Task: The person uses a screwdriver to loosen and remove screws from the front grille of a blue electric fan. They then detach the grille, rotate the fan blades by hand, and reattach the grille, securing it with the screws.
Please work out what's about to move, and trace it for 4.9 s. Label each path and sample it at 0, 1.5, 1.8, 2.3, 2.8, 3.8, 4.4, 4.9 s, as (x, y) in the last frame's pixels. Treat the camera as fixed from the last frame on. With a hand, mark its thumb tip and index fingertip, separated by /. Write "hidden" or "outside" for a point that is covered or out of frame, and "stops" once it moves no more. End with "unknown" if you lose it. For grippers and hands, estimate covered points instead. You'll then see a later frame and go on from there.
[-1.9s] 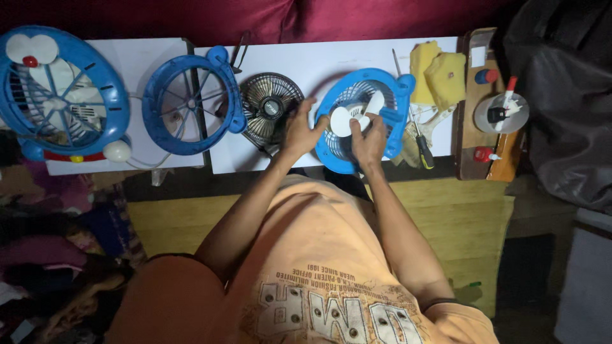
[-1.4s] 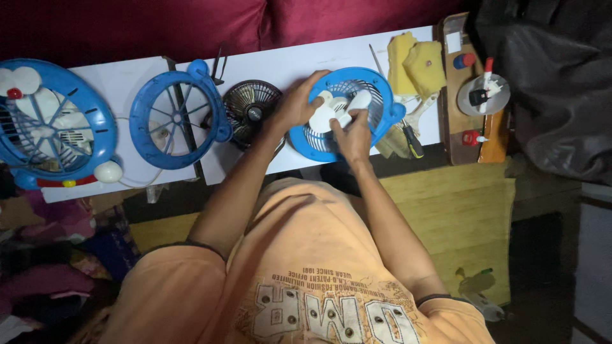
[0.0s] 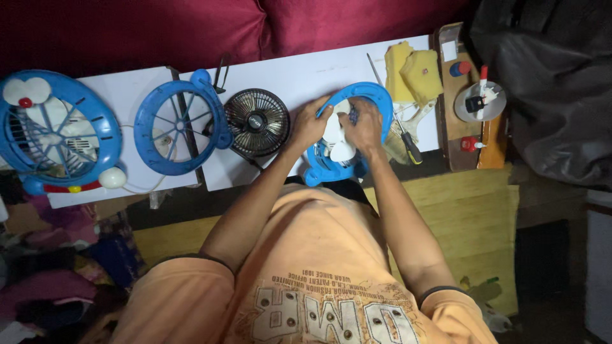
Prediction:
blue fan with exposed white blades: (347, 132) (351, 136) (352, 128) (350, 133) (343, 147) (343, 153) (340, 149) (340, 144)
left hand: (331, 106)/(332, 98) (339, 101)/(340, 93) (339, 86)/(339, 78) (332, 88)/(332, 80) (335, 98)/(335, 90) (343, 120)/(339, 101) (339, 119)/(342, 98) (348, 112)/(342, 98)
right hand: (341, 116)/(350, 99) (344, 107)/(356, 102) (347, 99)/(357, 94) (344, 105)/(356, 103) (339, 118)/(346, 114) (337, 130)/(343, 123) (314, 162)/(349, 136) (316, 144)/(338, 149)

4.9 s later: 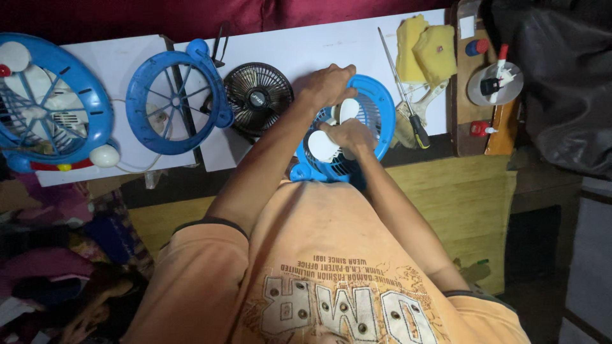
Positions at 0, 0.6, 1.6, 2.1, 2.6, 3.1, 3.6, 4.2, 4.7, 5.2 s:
blue fan with exposed white blades: (345, 129) (346, 131) (347, 130) (349, 130) (349, 131) (347, 132) (348, 120) (361, 96) stops
left hand: (354, 94)/(349, 79) (351, 95)/(349, 80) (352, 94)/(349, 77) (354, 95)/(351, 76) (356, 98)/(349, 82) (351, 97)/(340, 84) (341, 81)/(330, 75) (325, 69)/(311, 66) (321, 73)/(312, 71) (325, 70)/(313, 67)
right hand: (320, 128)/(342, 134) (324, 132)/(345, 139) (325, 132)/(347, 137) (325, 131)/(347, 136) (329, 131)/(349, 141) (336, 154)/(348, 144) (359, 148)/(361, 133) (352, 121)/(388, 93) (350, 124)/(380, 91) (349, 123)/(378, 97)

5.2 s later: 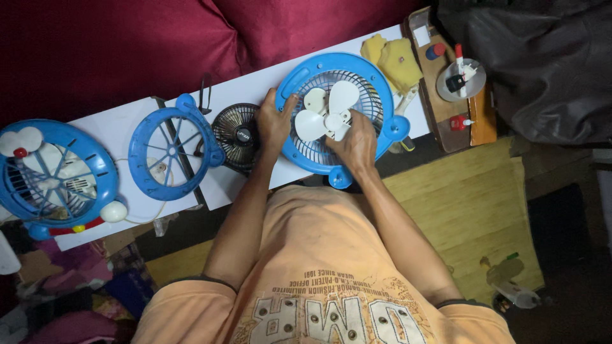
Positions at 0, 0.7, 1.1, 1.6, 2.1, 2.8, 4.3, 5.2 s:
blue fan with exposed white blades: (334, 114) (332, 114) (314, 110) (309, 110) stops
long screwdriver with black and yellow handle: (405, 143) (405, 143) (374, 105) (403, 124) (374, 154) (348, 144) (350, 138) (351, 138)
left hand: (295, 95)/(285, 95) (297, 96)/(285, 97) (282, 96)/(269, 96) (276, 96)/(263, 97) stops
right hand: (328, 138)/(349, 110) (326, 141)/(350, 109) (391, 141)/(406, 128) (424, 159)/(427, 151) (411, 175)/(418, 164) (373, 163)/(386, 162) (373, 157)/(386, 145) (365, 153)/(382, 138)

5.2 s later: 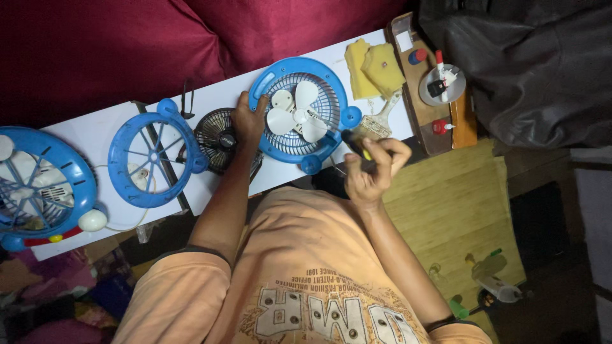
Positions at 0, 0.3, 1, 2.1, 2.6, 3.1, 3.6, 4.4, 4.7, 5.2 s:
long screwdriver with black and yellow handle: (339, 132) (337, 131) (336, 127) (338, 133) (339, 126) (336, 127) (339, 128) (340, 128) (337, 123) (332, 121)
right hand: (354, 150)/(370, 135) (353, 149)/(368, 135) (358, 148)/(368, 129) (348, 145)/(363, 135) (360, 143)/(368, 126) (354, 145)/(364, 128) (342, 143)/(365, 126) (362, 146)/(382, 139) (359, 141)/(376, 134) (348, 138)/(365, 130)

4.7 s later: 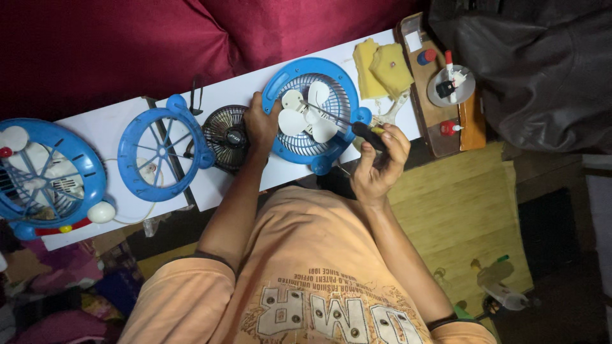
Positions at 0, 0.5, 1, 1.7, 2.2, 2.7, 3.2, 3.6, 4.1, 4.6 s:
blue fan with exposed white blades: (311, 111) (312, 111) (313, 110) (312, 109) (325, 109) (319, 111) (308, 137) (315, 111) (317, 113) (312, 131)
long screwdriver with black and yellow handle: (346, 123) (340, 121) (331, 119) (332, 116) (365, 128) (368, 105) (358, 129) (365, 118) stops
left hand: (278, 100)/(266, 98) (280, 101)/(268, 99) (281, 100)/(268, 98) (282, 99)/(270, 96) (294, 100)/(287, 86) (296, 94)/(298, 79) (292, 111)/(292, 96) (296, 93)/(296, 76) (298, 99)/(305, 81) (292, 109)/(295, 96)
right hand: (368, 142)/(385, 135) (356, 138)/(374, 131) (339, 145)/(363, 141) (341, 128)/(365, 123) (406, 133)/(385, 134) (397, 113)/(383, 105) (385, 138)/(380, 127) (400, 120)/(377, 121) (390, 137)/(378, 126) (395, 138)/(407, 124)

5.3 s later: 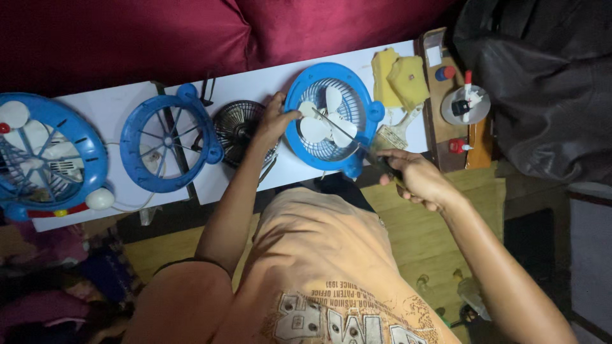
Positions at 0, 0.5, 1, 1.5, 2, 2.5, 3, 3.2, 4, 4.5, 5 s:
blue fan with exposed white blades: (328, 117) (331, 128) (334, 125) (334, 124) (334, 122) (334, 123) (344, 112) (344, 114) (338, 107) (338, 103) (338, 99)
long screwdriver with black and yellow handle: (361, 144) (366, 148) (365, 151) (365, 149) (364, 152) (362, 144) (369, 131) (365, 126) (360, 128) (372, 129) (368, 125)
left hand: (300, 111)/(296, 99) (311, 111)/(309, 99) (311, 113)/(309, 100) (310, 111)/(306, 98) (309, 110)/(308, 99) (312, 110)/(310, 99) (312, 114)/(312, 92) (312, 121)/(311, 101) (310, 107)/(308, 83) (312, 101)/(314, 75) (310, 100)/(313, 76)
right hand: (395, 164)/(379, 154) (397, 174)/(389, 160) (396, 175)/(386, 161) (403, 173)/(386, 158) (392, 176)/(378, 165) (375, 158)/(372, 146) (381, 135)/(365, 132) (375, 128)/(373, 141) (390, 160)/(387, 134) (404, 143)/(383, 134) (396, 159)/(389, 142)

